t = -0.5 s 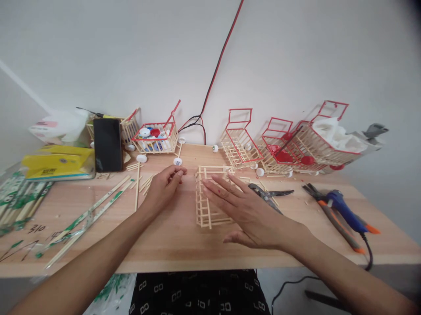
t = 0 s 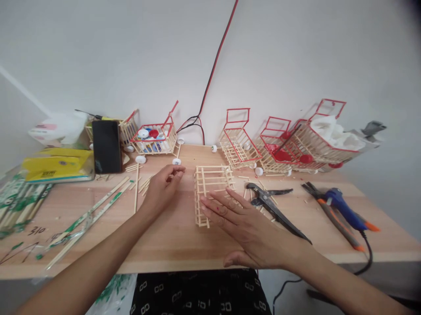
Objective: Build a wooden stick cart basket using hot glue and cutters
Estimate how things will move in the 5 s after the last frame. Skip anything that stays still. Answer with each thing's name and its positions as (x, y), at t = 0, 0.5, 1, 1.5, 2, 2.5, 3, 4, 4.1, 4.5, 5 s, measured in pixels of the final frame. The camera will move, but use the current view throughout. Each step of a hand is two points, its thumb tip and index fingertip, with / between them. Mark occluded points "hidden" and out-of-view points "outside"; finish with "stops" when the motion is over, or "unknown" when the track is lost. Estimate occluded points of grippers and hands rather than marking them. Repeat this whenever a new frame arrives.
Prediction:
left hand: (181, 172)/(185, 169) (203, 202)/(215, 180) (204, 203)/(216, 183) (200, 197)/(213, 180) (201, 200)/(214, 182) (200, 196)/(213, 181) (198, 195)/(210, 180) (198, 193)/(213, 180) (198, 194)/(214, 180) (198, 194)/(213, 181) (201, 199)/(213, 181)
right hand: (220, 270)/(201, 210) (234, 255)/(229, 205) (232, 262)/(225, 208) (223, 303)/(206, 229) (232, 241)/(229, 196) (232, 240)/(228, 194) unknown

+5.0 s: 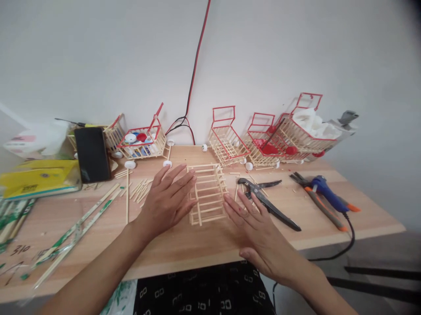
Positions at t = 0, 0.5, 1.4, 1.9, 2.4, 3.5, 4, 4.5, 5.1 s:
unpainted wooden stick basket: (207, 193) (207, 193) (207, 190) (197, 164) stops
pair of bamboo chopsticks: (78, 237) (78, 237) (78, 237) (78, 237) (78, 237) (78, 237) (78, 237) (87, 220) (96, 203)
left hand: (193, 199)/(203, 180) (184, 191)/(194, 172) (189, 189)/(186, 187) (182, 171)/(180, 168) (182, 167)/(180, 165) (165, 165)/(168, 168) (160, 163)/(165, 167) (116, 191)/(113, 201) (75, 218)/(86, 217)
right hand: (233, 251)/(225, 205) (250, 237)/(241, 192) (248, 207)/(226, 186) (233, 163)/(208, 160) (231, 161)/(207, 159) unknown

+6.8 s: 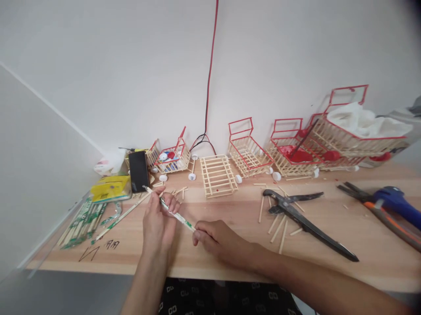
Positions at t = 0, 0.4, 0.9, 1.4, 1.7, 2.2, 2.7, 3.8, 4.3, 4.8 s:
pair of bamboo chopsticks: (171, 212) (171, 218) (179, 223) (204, 253) (199, 251) (198, 231) (197, 244) (146, 220) stops
pair of bamboo chopsticks: (122, 216) (122, 216) (122, 216) (122, 216) (122, 216) (122, 216) (122, 216) (125, 213) (119, 203) (204, 234)
clear and green chopstick wrapper: hidden hidden hidden hidden hidden hidden hidden hidden (116, 205) (203, 235)
left hand: (160, 187)/(166, 191) (161, 201)/(171, 213) (187, 227)/(189, 240) unknown
right hand: (198, 234)/(196, 247) (196, 241)/(198, 254) (195, 245)/(187, 224) (200, 237)/(193, 246) (204, 220)/(190, 241) (226, 187)/(214, 205) (209, 208)/(201, 227) (196, 238)/(188, 230) (198, 229)/(190, 224) (214, 200)/(199, 219)

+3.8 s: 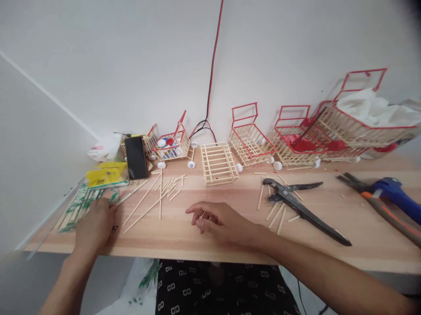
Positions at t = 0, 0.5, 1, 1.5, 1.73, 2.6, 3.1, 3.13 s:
pair of bamboo chopsticks: (122, 199) (115, 189) (205, 220) (212, 219) (209, 211) (207, 210) (190, 220) (180, 220)
clear and green chopstick wrapper: hidden (113, 192) (203, 221) (209, 224) (204, 225) (67, 242) (199, 246) (194, 247)
left hand: (115, 202)/(109, 210) (100, 202)/(102, 212) (197, 238)/(199, 247) (207, 240)/(208, 260) (204, 235)/(206, 253) (97, 252)/(97, 268) (166, 262)/(169, 276) (158, 257)/(160, 270)
right hand: (196, 223)/(187, 216) (198, 215)/(189, 211) (216, 187)/(199, 205) (219, 185)/(210, 209) (209, 200)/(194, 226) (234, 168)/(226, 179) (213, 193)/(201, 200) (212, 193)/(200, 197)

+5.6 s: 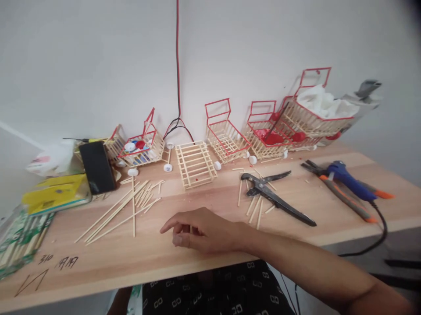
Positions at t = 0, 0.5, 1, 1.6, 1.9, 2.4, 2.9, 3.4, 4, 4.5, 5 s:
unpainted wooden stick basket: (196, 164) (196, 164) (196, 164) (196, 164) (196, 164) (196, 167) (196, 162) (195, 159) (196, 169) (195, 209) (192, 220)
black cutters: (266, 191) (263, 185) (268, 190) (280, 194) stops
right hand: (172, 245)/(161, 234) (250, 197)/(255, 193) (280, 200)/(284, 201) (286, 188)/(277, 180) (224, 166)/(217, 158) (215, 156)/(206, 161) (230, 154)/(213, 149) (232, 166)/(214, 156) (232, 194)/(219, 172) (244, 232)/(226, 208) (238, 250)/(219, 226)

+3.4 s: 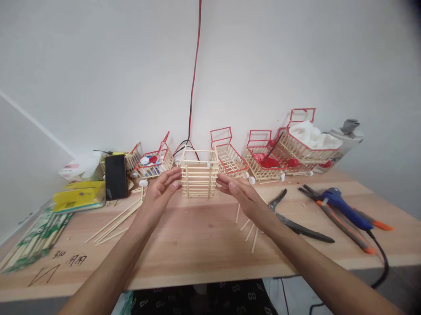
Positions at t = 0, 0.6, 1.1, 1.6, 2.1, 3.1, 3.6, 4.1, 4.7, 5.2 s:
unpainted wooden stick basket: (199, 175) (200, 184) (196, 219) (193, 228) (193, 225) (199, 196) (200, 197) (202, 197) (195, 189) (195, 189)
left hand: (182, 181)/(182, 170) (181, 196)/(181, 190) (175, 224)/(178, 220) (170, 239)/(181, 235) (169, 236)/(182, 232) (183, 187)/(185, 186) (168, 183)/(169, 182) (173, 198)/(175, 201) (169, 183)/(170, 187) (166, 200)/(168, 195)
right hand: (229, 183)/(216, 174) (229, 207)/(219, 188) (238, 244)/(223, 219) (232, 262)/(216, 236) (229, 257)/(214, 232) (194, 247)/(187, 221) (226, 239)/(211, 231) (226, 235)/(215, 225) (210, 242)/(201, 231) (271, 182)/(255, 184)

